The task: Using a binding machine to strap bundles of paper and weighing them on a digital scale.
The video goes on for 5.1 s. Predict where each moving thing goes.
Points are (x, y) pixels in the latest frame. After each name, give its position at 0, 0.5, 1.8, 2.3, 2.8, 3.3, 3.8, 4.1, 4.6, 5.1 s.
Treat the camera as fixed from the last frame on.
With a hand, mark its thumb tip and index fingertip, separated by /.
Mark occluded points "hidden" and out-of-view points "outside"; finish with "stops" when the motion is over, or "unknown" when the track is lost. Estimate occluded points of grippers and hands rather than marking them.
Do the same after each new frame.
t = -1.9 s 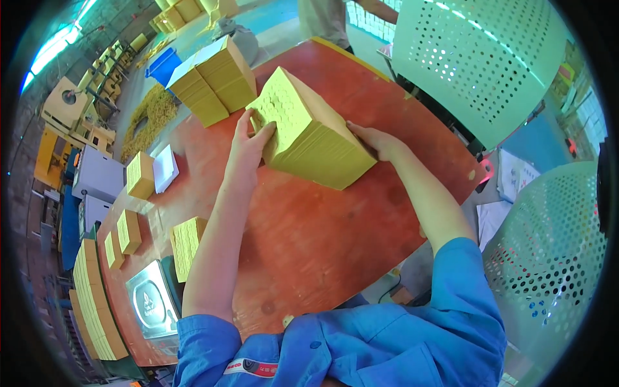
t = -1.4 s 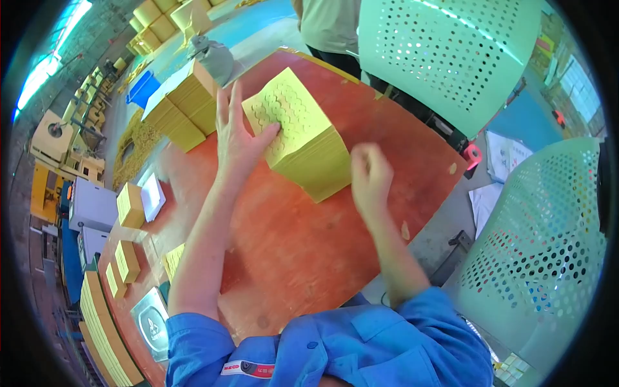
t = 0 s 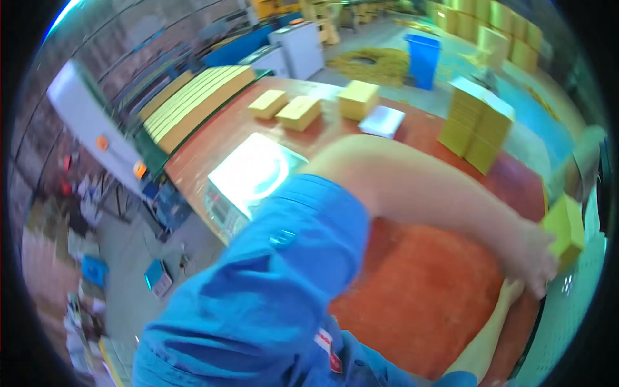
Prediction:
medium yellow paper stack: (299, 112) (299, 112) (299, 112) (299, 112) (299, 112) (256, 114) (287, 125) stops
small yellow paper stack: (268, 104) (268, 104) (268, 104) (268, 104) (268, 104) (268, 104) (268, 104) (207, 97) (257, 103) (269, 110)
left hand: (513, 269)/(526, 269) (159, 193)/(157, 181) (116, 207)/(116, 200) (116, 212)/(116, 200) (115, 211)/(115, 201) (111, 201)/(112, 197) (112, 202)/(111, 196) (113, 199)/(113, 194) (110, 205)/(111, 197) (124, 169)/(125, 159)
right hand: (504, 260)/(508, 255) (269, 219)/(265, 205) (161, 191)/(160, 190) (174, 178)/(175, 177) (191, 132)/(192, 129) (265, 116)/(272, 105) (286, 121)/(294, 110) (233, 113)/(238, 109) (263, 114)/(269, 106) (196, 97)/(202, 85)

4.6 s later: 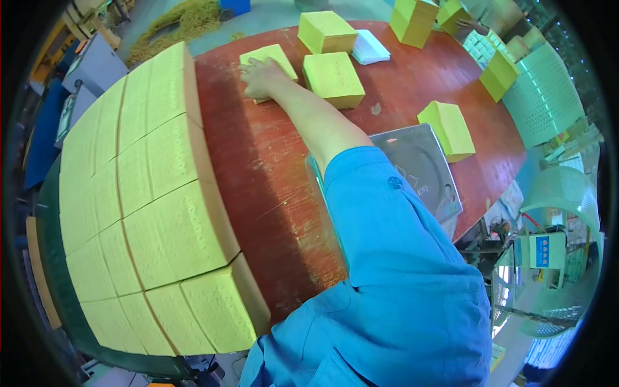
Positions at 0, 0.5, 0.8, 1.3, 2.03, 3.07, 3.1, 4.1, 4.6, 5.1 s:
uneven yellow paper stack: (447, 130) (447, 130) (447, 130) (447, 130) (447, 130) (447, 130) (447, 130) (447, 130) (438, 139) (466, 204)
thick yellow paper block: (224, 305) (224, 305) (221, 244) (238, 292) (208, 314) (267, 295) (268, 298) (294, 313) stops
left hand: outside (161, 372)/(143, 364) (265, 290)/(241, 266) (293, 324)/(274, 301) (257, 334)/(220, 319) (289, 326)/(265, 315) (289, 327)/(265, 316) (422, 245)/(422, 217) (432, 129)/(424, 131) (473, 188)/(465, 173)
right hand: (248, 91)/(241, 77) (176, 115)/(164, 83) (282, 360)/(268, 351) (317, 323)/(305, 316) (453, 163)/(460, 151) (305, 309)/(288, 313) (305, 309)/(288, 314) (482, 200)/(474, 202) (461, 155)/(454, 145) (472, 225)/(463, 221)

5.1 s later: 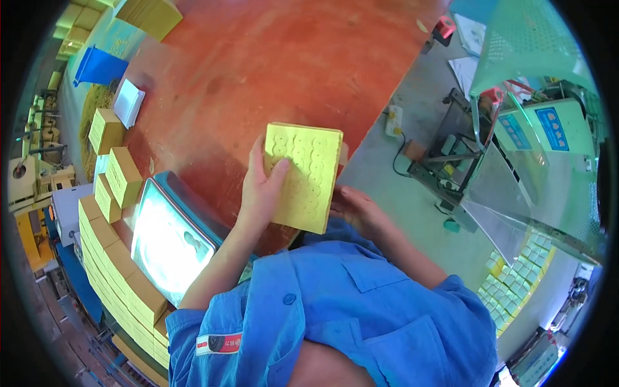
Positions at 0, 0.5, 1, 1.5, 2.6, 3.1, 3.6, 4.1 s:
uneven yellow paper stack: (304, 177) (276, 190) (150, 241) (148, 257) stops
medium yellow paper stack: (123, 176) (123, 176) (123, 176) (123, 176) (126, 176) (128, 173) (195, 110) (354, 138)
pile of white paper slips: (129, 103) (129, 103) (129, 103) (129, 103) (127, 89) stops
left hand: (282, 161)/(269, 140) (239, 171)/(257, 156) (150, 252)/(150, 234) (167, 301)/(174, 277) (130, 166)/(112, 181) (125, 173)/(130, 181) (194, 110)/(196, 123) (342, 147)/(332, 143)
right hand: (342, 192)/(328, 191) (335, 239)/(313, 209) (154, 245)/(133, 226) (152, 268)/(137, 252) (139, 113)/(136, 115) (141, 125)/(130, 123) (200, 91)/(189, 71) (379, 155)/(384, 129)

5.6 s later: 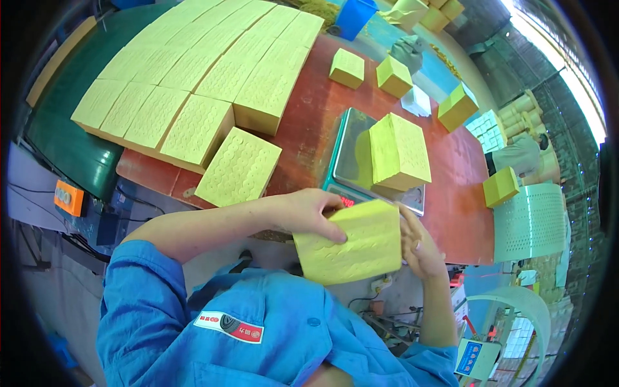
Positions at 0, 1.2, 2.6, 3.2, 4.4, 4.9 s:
uneven yellow paper stack: (399, 153) (399, 153) (399, 153) (399, 156) (389, 174) (392, 174)
medium yellow paper stack: (349, 242) (407, 137) (371, 127) (395, 131) (382, 127) (403, 136)
left hand: (342, 243)/(345, 219) (404, 120)/(392, 127) (365, 110)/(357, 115) (362, 107)/(351, 113) (370, 98)/(366, 110) (374, 110)/(376, 116)
right hand: (415, 244)/(395, 203) (424, 126)/(415, 119) (429, 171)/(425, 163) (419, 180)/(419, 166) (437, 149)/(423, 135) (447, 151)/(428, 136)

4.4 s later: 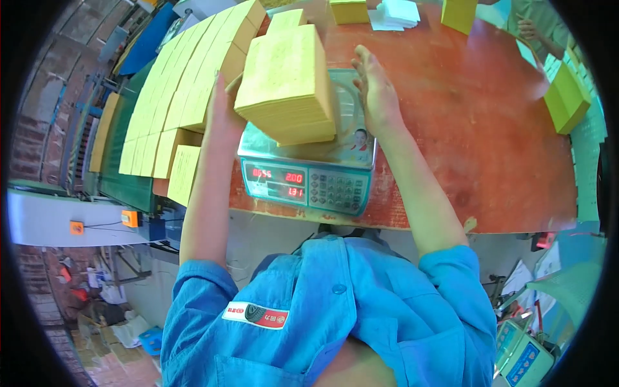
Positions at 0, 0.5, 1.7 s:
uneven yellow paper stack: (305, 128) (309, 126) (317, 124)
medium yellow paper stack: (283, 79) (311, 74) (315, 68)
left hand: (222, 74)/(256, 74) (256, 72)/(289, 67) (253, 73)/(285, 64)

